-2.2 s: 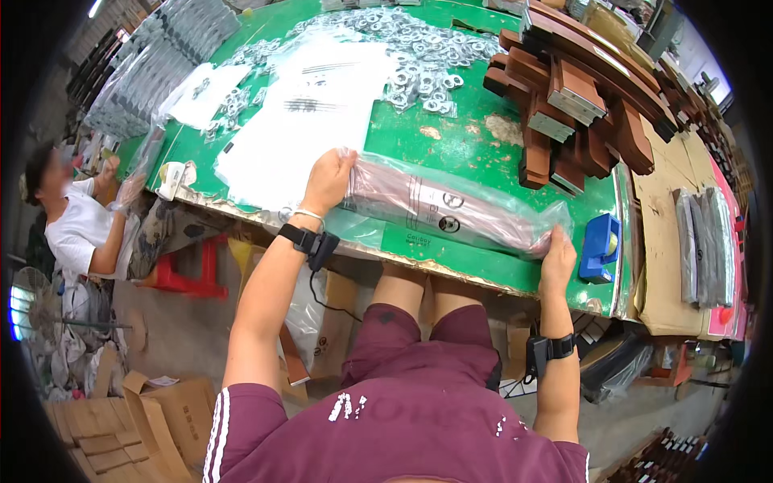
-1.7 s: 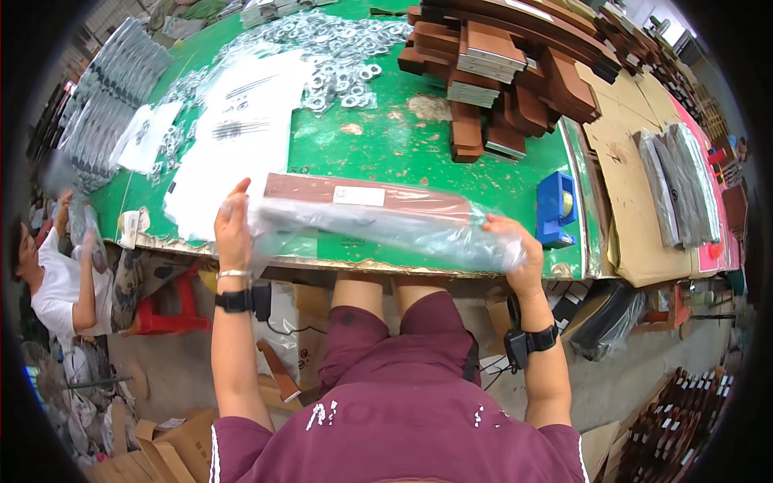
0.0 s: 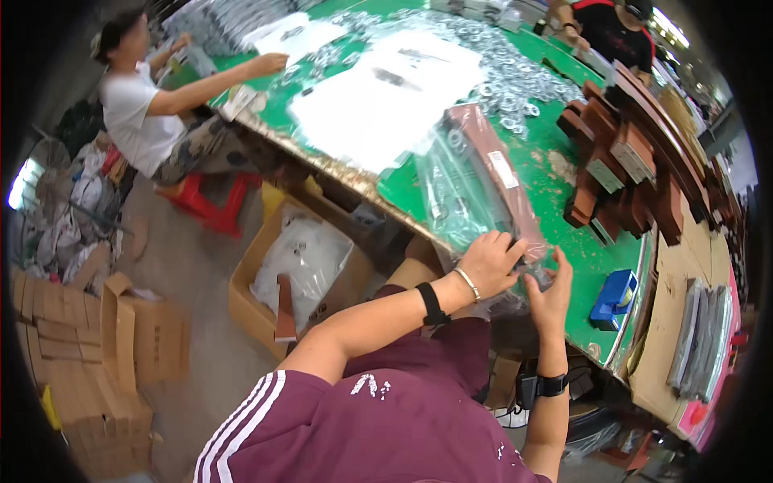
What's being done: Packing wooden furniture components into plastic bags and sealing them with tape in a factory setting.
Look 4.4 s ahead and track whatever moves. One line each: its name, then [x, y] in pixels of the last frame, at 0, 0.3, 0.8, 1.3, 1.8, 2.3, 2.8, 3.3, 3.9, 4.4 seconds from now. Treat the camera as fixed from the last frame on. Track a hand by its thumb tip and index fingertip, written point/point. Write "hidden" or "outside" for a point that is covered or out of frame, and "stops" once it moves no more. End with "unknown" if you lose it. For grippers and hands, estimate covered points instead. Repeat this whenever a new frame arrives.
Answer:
left hand: [514, 276]/[524, 240] [520, 277]/[527, 244] [502, 284]/[521, 251] [476, 299]/[497, 277] [432, 306]/[470, 288] [431, 306]/[432, 311] [448, 280]/[448, 283] [458, 291]/[467, 290] [450, 307]/[471, 299] [429, 267]/[450, 264]
right hand: [529, 278]/[551, 251] [532, 276]/[546, 254] [556, 291]/[558, 282] [533, 282]/[563, 245] [547, 304]/[559, 260] [557, 307]/[560, 288] [561, 284]/[563, 256] [538, 290]/[567, 244] [533, 281]/[530, 264] [534, 242]/[529, 257]

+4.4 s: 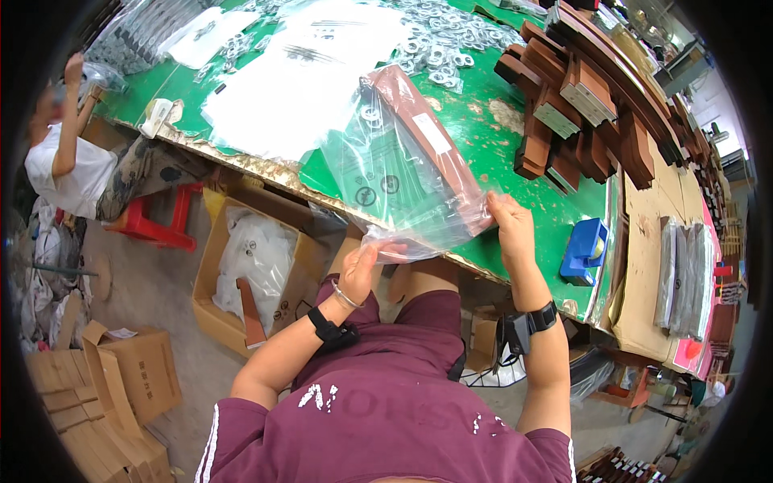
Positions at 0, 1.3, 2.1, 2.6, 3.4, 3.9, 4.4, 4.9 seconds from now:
wooden furniture parts in a clear plastic bag: [423, 155] [408, 144] [408, 142] [405, 144] [416, 152] [415, 150] [414, 152] [415, 181]
left hand: [371, 248]/[395, 240] [468, 234]/[473, 183] [466, 227]/[473, 187] [466, 231]/[460, 169] [389, 249]/[409, 223] [279, 195]/[290, 166] [293, 127]/[300, 91] [340, 152]/[357, 121]
right hand: [484, 200]/[481, 218] [470, 195]/[476, 209] [478, 202]/[478, 208] [464, 203]/[463, 195] [447, 239]/[448, 211] [436, 239]/[439, 214] [460, 250]/[460, 232] [483, 257]/[485, 239]

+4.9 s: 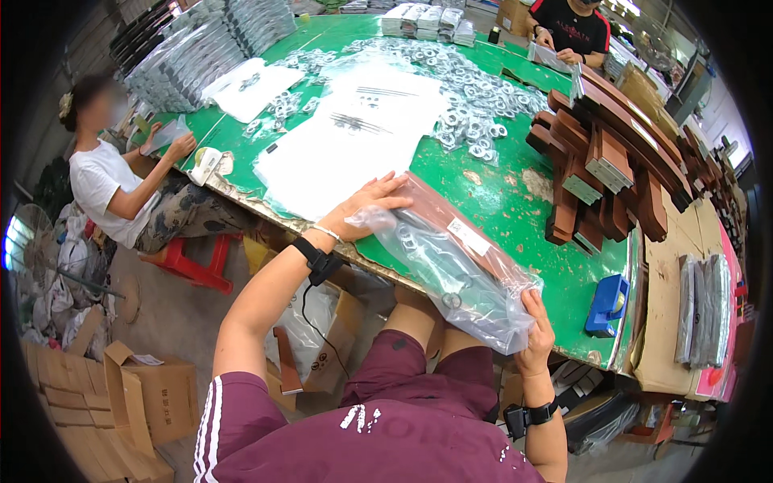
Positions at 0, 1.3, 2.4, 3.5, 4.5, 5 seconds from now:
wooden furniture parts in a clear plastic bag: [459, 251] [470, 242] [469, 246] [469, 240] [462, 234] [474, 235]
left hand: [390, 221]/[407, 194] [409, 175]/[401, 173] [413, 167]/[409, 168] stops
right hand: [518, 318]/[519, 302] [523, 310]/[520, 299] [538, 294]/[530, 292] [535, 267]/[534, 266] [499, 276]/[521, 256] [544, 251]/[531, 256]

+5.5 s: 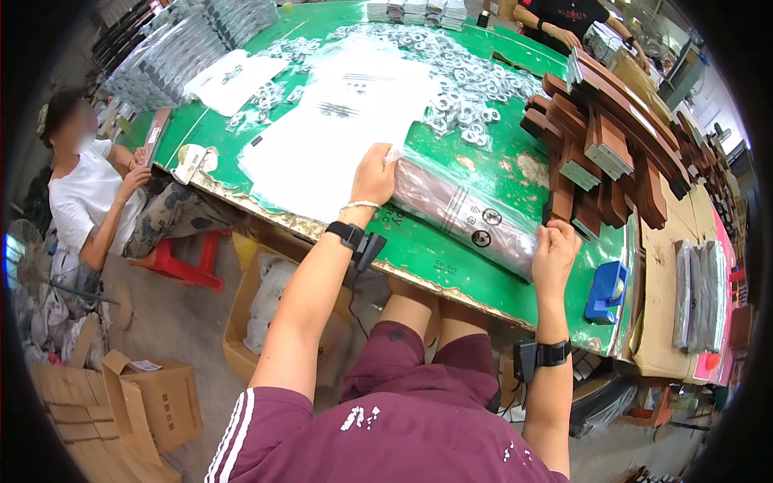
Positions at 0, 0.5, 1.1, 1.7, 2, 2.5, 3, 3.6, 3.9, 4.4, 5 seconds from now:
wooden furniture parts in a clear plastic bag: [466, 215] [462, 199] [436, 209] [420, 226] [427, 233] [425, 228] [426, 228] stops
left hand: [393, 152]/[393, 150] [355, 144]/[373, 156] [322, 168]/[339, 174] [507, 247]/[499, 231] [502, 250]/[497, 240] [511, 253]/[511, 242] [502, 266]/[509, 253] [495, 282]/[519, 260] [492, 279]/[514, 268] [491, 264]/[516, 253] [515, 255]/[508, 248]
right hand: [542, 224]/[545, 230] [568, 204]/[562, 208] [539, 208]/[533, 215] [524, 232]/[519, 232] [524, 252]/[527, 248] [531, 243]/[528, 241] [513, 277]/[521, 272] [514, 288]/[519, 282] [526, 281]/[524, 281] [518, 290]/[525, 280] [525, 262]/[523, 265]

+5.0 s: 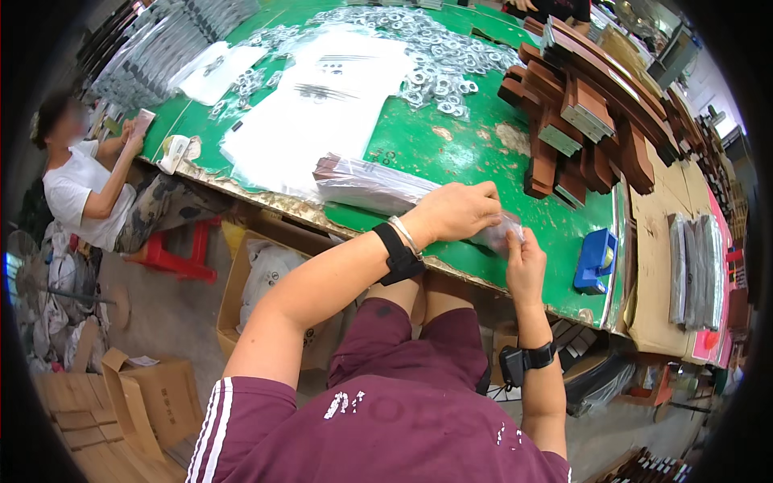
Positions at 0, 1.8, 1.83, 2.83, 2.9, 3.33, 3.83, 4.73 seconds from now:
wooden furniture parts in a clear plastic bag: [411, 197] [412, 202] [411, 203] [411, 201] [412, 201] [412, 205] [411, 202] [407, 224]
left hand: [497, 223]/[490, 216] [499, 210]/[487, 209] [499, 210]/[486, 209] [499, 205]/[486, 206] [499, 205]/[486, 206] [501, 206]/[486, 208] [500, 200]/[488, 201] [490, 223]/[487, 213]
right hand: [509, 231]/[508, 235] [514, 244]/[518, 248] [515, 244]/[519, 248] [512, 233]/[518, 212] [513, 230]/[516, 212] [513, 211]/[513, 216] [517, 199]/[516, 210] [512, 228]/[511, 233]

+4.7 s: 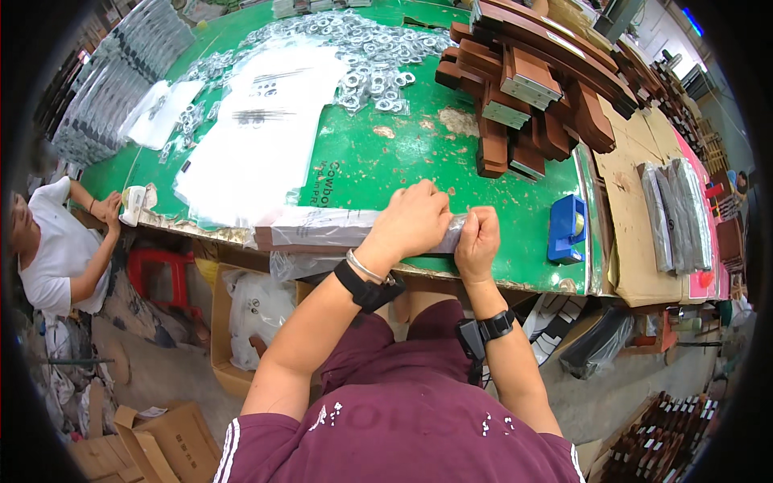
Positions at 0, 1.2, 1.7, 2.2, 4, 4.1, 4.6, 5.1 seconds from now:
wooden furniture parts in a clear plastic bag: [362, 232] [364, 248] [367, 242] [368, 244] [370, 227] stops
strip of clear tape: hidden hidden [565, 231] [580, 232] [463, 226] [462, 227] [470, 223] [466, 216]
left hand: [446, 213]/[441, 203] [450, 242]/[443, 221] [449, 237]/[443, 216] [450, 237]/[443, 215] [464, 217]/[458, 209] stops
right hand: [470, 214]/[470, 219] [593, 238]/[602, 238] [567, 231]/[575, 224] [588, 226]/[591, 230] [470, 253]/[473, 246] [469, 251]/[471, 244] [486, 234]/[483, 225] [478, 218]/[475, 213]

